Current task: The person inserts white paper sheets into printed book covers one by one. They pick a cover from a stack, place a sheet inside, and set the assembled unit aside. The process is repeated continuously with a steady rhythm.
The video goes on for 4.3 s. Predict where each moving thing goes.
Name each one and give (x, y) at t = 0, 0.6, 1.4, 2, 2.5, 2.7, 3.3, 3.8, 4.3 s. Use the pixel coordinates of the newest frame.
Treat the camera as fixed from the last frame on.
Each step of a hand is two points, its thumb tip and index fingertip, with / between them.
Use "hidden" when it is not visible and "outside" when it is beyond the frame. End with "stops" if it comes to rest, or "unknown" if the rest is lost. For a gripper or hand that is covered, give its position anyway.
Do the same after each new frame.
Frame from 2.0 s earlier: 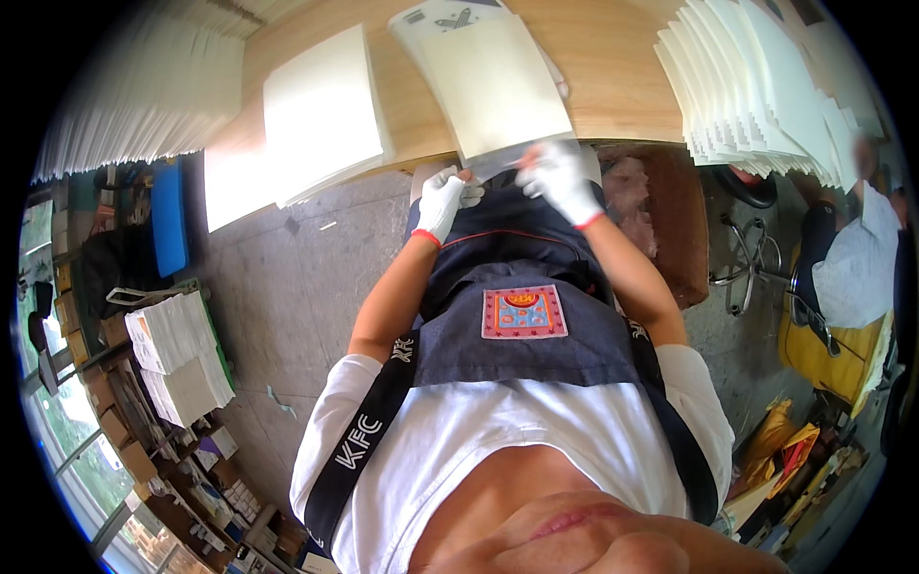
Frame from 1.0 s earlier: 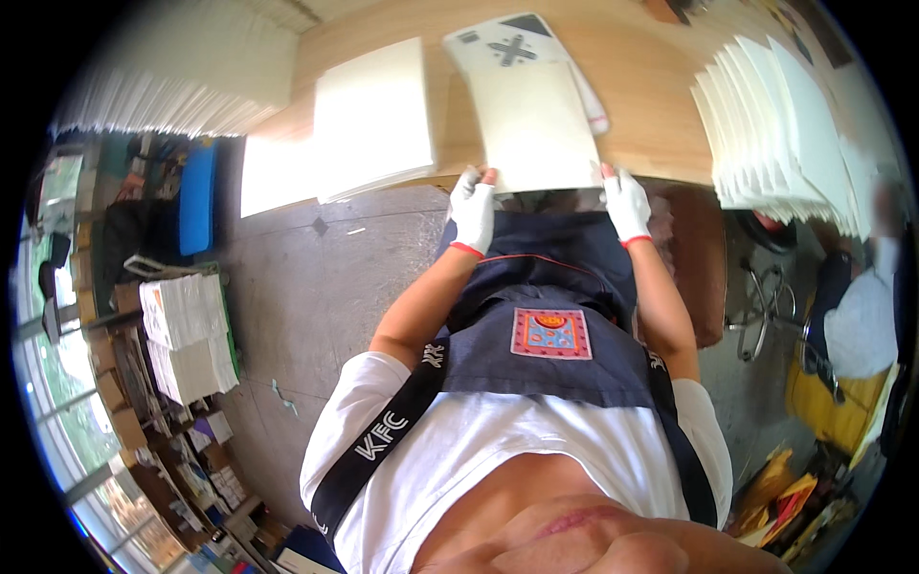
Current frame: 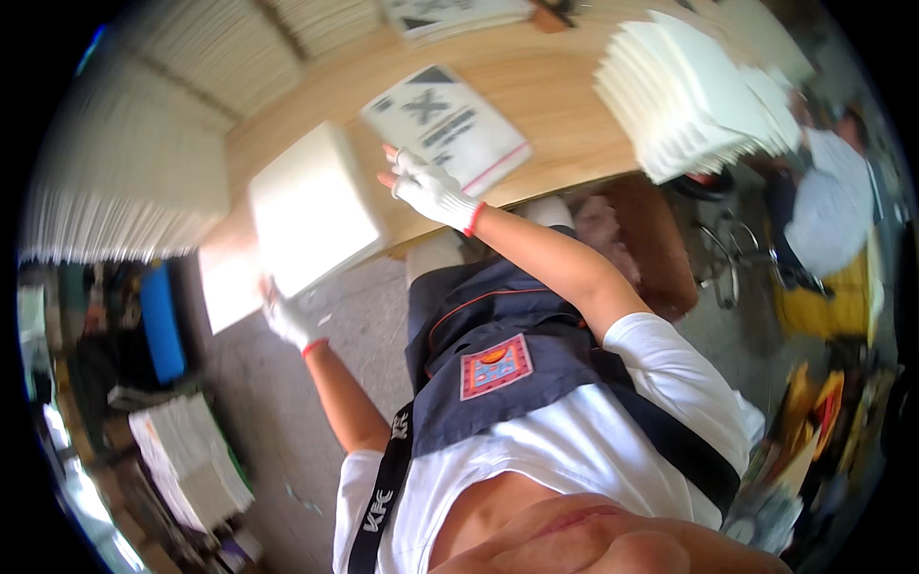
white paper sheets: (707, 72) (723, 84) (718, 88) (567, 214) (535, 183) (527, 183) (510, 204) (475, 157) (475, 165)
clear printed plastic sleeve: (445, 129) (445, 129) (445, 129) (452, 129) (444, 125) (443, 124) (458, 157) (476, 161) (476, 169)
left hand: (272, 288)/(263, 276) (365, 293)/(356, 278) (460, 211)/(461, 192) (441, 186)/(443, 172) (430, 166)/(440, 155) (448, 178)/(421, 162) (514, 242)/(519, 233) (468, 239)/(469, 237) (457, 253)/(457, 254)
right hand: (389, 182)/(389, 156) (725, 124)/(707, 131) (748, 110)/(741, 104) (639, 228)/(619, 212) (577, 234)/(575, 223) (566, 239)/(562, 230) (538, 261)/(530, 254) (496, 234)/(491, 232) (608, 208)/(605, 209)

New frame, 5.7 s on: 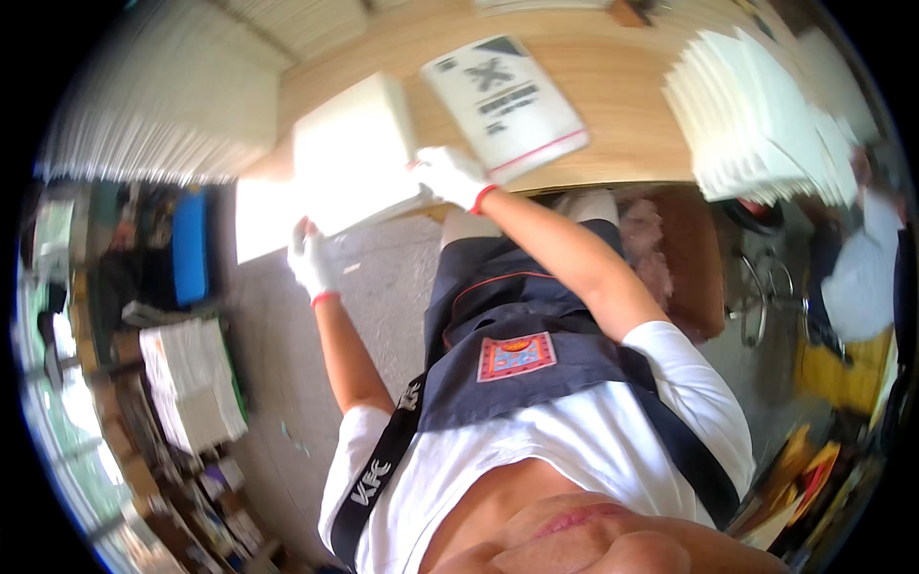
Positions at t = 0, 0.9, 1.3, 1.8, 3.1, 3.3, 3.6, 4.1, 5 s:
white paper sheets: (775, 103) (782, 107) (786, 111) (764, 126) (559, 188) (532, 159) (503, 129) (508, 135) (500, 151)
clear printed plastic sleeve: (504, 106) (504, 106) (504, 106) (501, 106) (505, 118) (509, 133) (503, 132) (509, 139) (500, 151)
left hand: (302, 229)/(302, 223) (437, 233)/(443, 229) (505, 178)/(504, 161) (485, 156)/(488, 140) (552, 188)/(554, 180) (542, 209)/(548, 210) (523, 211)/(529, 209) (487, 220)/(493, 224) (464, 205)/(463, 210)
right hand: (408, 171)/(422, 176) (784, 146)/(773, 138) (785, 158)/(779, 155) (784, 204)/(781, 191) (587, 249)/(579, 240) (560, 217)/(554, 209) (542, 196)/(534, 198) (577, 203)/(573, 204) (574, 177)/(585, 184)

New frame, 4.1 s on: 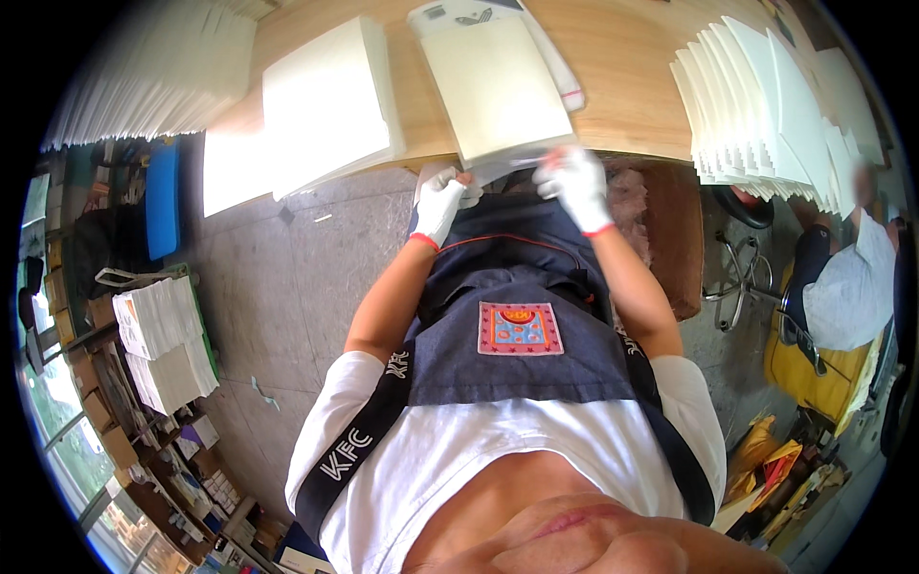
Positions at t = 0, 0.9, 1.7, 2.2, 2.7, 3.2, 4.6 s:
white paper sheets: (498, 88) (489, 103) (324, 104) stops
clear printed plastic sleeve: (498, 92) (488, 103) (324, 104) stops
white paper sheets: (798, 108) (798, 108) (798, 108) (795, 125) (806, 110) (601, 159) (526, 111)
clear printed plastic sleeve: (457, 14) (457, 14) (457, 14) (457, 14) (457, 14) (489, 49) (505, 83)
left hand: (466, 174)/(472, 179) (442, 158)/(440, 162) (282, 202)/(280, 192) (392, 190)/(396, 182) (482, 136)/(484, 118) (474, 107)/(476, 97) (529, 177)/(530, 172)
right hand: (564, 167)/(560, 167) (564, 140)/(575, 148) (455, 110)/(447, 133) (815, 197)/(801, 192) (829, 153)/(825, 146) (688, 185)/(680, 163) (569, 179)/(562, 168)

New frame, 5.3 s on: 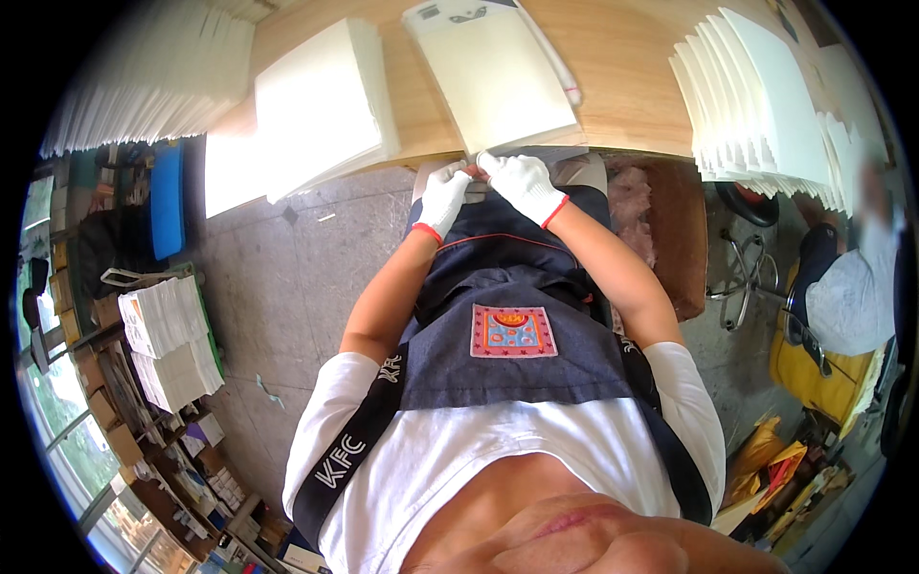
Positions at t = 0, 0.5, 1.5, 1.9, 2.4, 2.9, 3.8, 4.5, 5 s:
white paper sheets: (500, 83) (487, 96) (333, 76) (316, 107) stops
clear printed plastic sleeve: (500, 86) (488, 102) (333, 76) (316, 107) stops
white paper sheets: (778, 89) (778, 89) (778, 89) (778, 89) (779, 112) (791, 104) (573, 142) (552, 153) (549, 162)
clear printed plastic sleeve: (454, 14) (454, 14) (454, 14) (454, 14) (454, 14) (500, 54) (488, 48) (489, 64) (488, 70)
left hand: (472, 165)/(479, 172) (453, 187)/(454, 181) (269, 171)/(272, 155) (283, 208)/(279, 198) (459, 167)/(465, 158) (495, 120)/(489, 98) (459, 95)/(474, 82) (528, 146)/(524, 134) (518, 163)/(520, 156)
right hand: (485, 175)/(490, 167) (621, 193)/(624, 180) (428, 111)/(423, 119) (481, 105)/(469, 123) (800, 181)/(787, 168) (821, 166)/(815, 153) (621, 201)/(617, 192) (588, 214)/(581, 203) (576, 231)/(573, 220)

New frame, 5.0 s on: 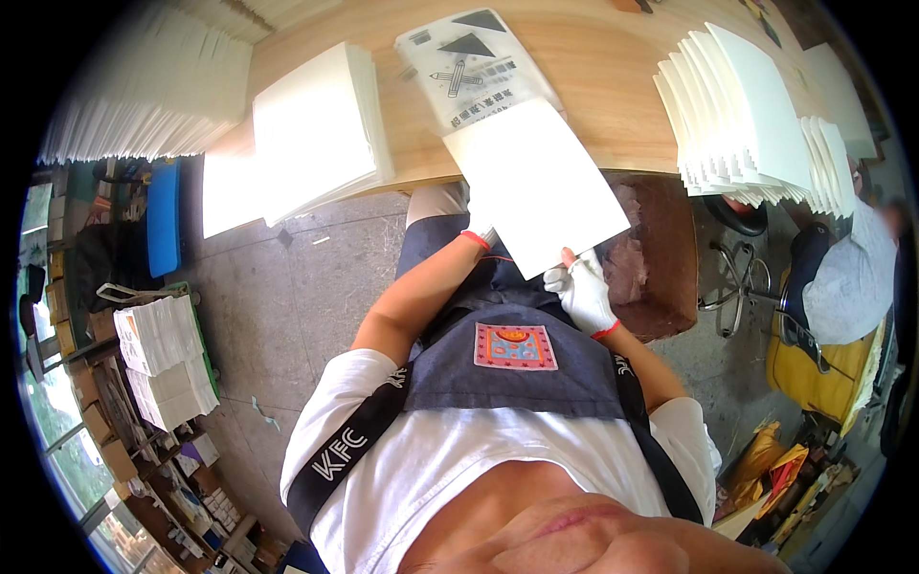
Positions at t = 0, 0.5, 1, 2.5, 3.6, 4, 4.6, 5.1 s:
white paper sheets: (537, 184) (520, 187) (519, 188) (499, 111) (486, 126) (305, 118) (310, 129) (310, 129)
clear printed plastic sleeve: (478, 95) (472, 97) (464, 98) (499, 117) (486, 126) (305, 118) (310, 129) (310, 129)
white paper sheets: (762, 98) (762, 98) (762, 98) (762, 98) (762, 98) (762, 98) (762, 98) (774, 118)
left hand: (508, 185)/(509, 178) (490, 185)/(495, 185) (488, 190)/(495, 188) (459, 195)/(464, 201) (438, 176)/(441, 176) (258, 201)/(254, 185) (338, 235)/(335, 224) (409, 199)/(416, 187)
right hand: (565, 250)/(562, 240) (548, 255)/(544, 249) (555, 255)/(552, 248) (481, 205)/(481, 197) (556, 172)/(554, 180) (381, 145)/(383, 150) (759, 198)/(751, 196) (793, 170)/(784, 168)

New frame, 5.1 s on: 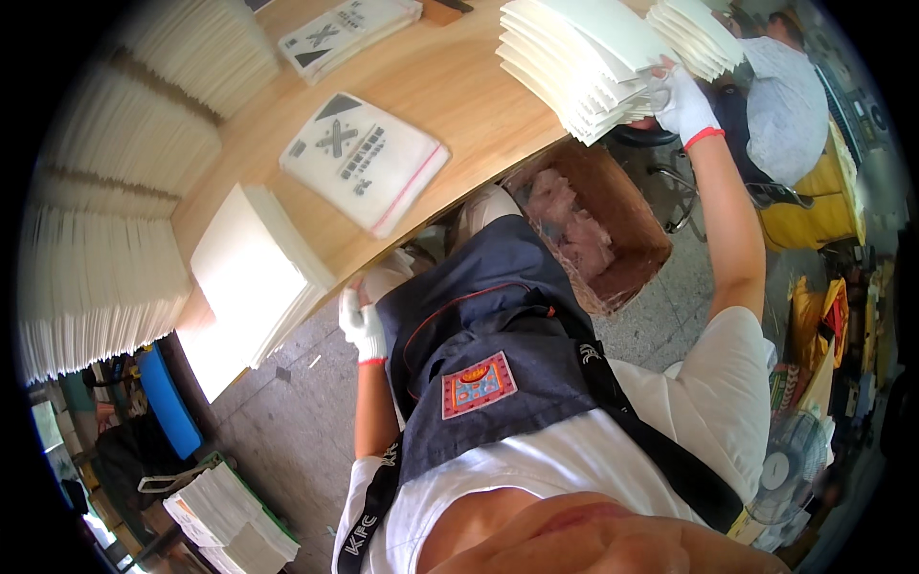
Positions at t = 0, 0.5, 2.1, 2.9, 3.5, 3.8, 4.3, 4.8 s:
white paper sheets: (610, 29) (541, 40) (442, 223) (406, 215) (408, 217) (405, 243) (417, 259) (425, 257)
clear printed plastic sleeve: (363, 161) (358, 160) (366, 168) (358, 168) (357, 171) (361, 183) (371, 195) (411, 224)
left hand: (360, 291)/(360, 278) (381, 210)/(374, 191) (458, 228)/(446, 218) (443, 239)/(435, 233) (453, 257)/(437, 247) (439, 271)/(430, 264) (440, 298)/(432, 290) (431, 314)/(436, 314)
right hand: (659, 59)/(652, 63) (630, 73)/(617, 70) (502, 257)/(497, 256) (459, 248)/(450, 243) (461, 265)/(452, 259) (492, 242)/(488, 254) (467, 227)/(462, 233) (505, 259)/(504, 266)

